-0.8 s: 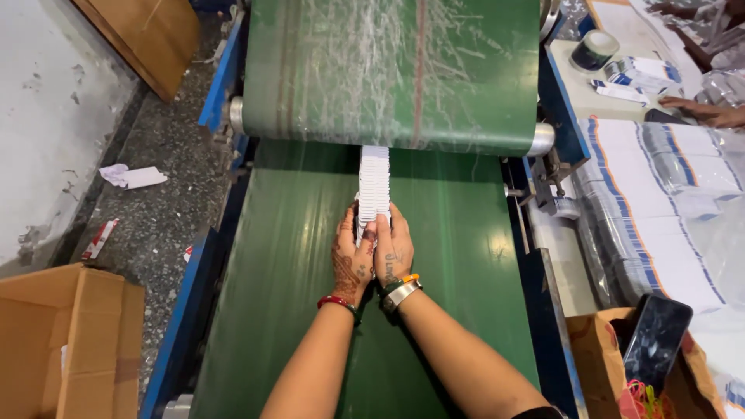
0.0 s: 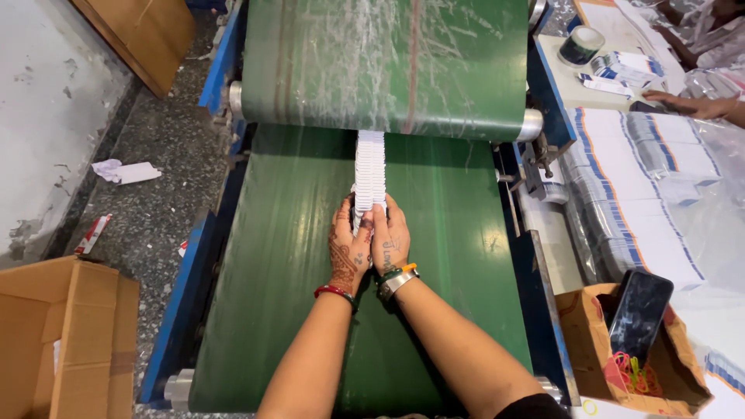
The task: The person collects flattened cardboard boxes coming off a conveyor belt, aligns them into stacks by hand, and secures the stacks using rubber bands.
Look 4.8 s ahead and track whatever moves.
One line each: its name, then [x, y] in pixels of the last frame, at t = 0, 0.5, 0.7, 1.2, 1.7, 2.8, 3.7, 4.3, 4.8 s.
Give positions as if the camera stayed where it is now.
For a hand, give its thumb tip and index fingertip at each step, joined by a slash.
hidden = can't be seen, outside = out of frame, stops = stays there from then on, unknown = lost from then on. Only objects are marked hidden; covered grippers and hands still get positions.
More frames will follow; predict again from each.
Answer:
stack of flattened white and blue cartons: [370, 190] [370, 192] [370, 194] [371, 201] [373, 192] [402, 308] [409, 248] [352, 276] [383, 291]
yellow-green rubber band: hidden hidden hidden hidden hidden hidden hidden [414, 229] [441, 285]
left hand: [370, 212]/[353, 193] [370, 216]/[355, 198] [372, 218]/[354, 200] [375, 224]/[353, 205] [355, 154]/[370, 156] [390, 271]/[393, 258] [408, 288]/[399, 224] [382, 304]/[368, 239] [384, 304]/[394, 288]
right hand: [378, 206]/[382, 194] [379, 210]/[383, 198] [380, 212]/[382, 200] [383, 218]/[379, 207] [388, 151]/[363, 159] [402, 290]/[392, 275] [469, 290]/[474, 238] [370, 275]/[396, 222] [472, 270]/[428, 281]

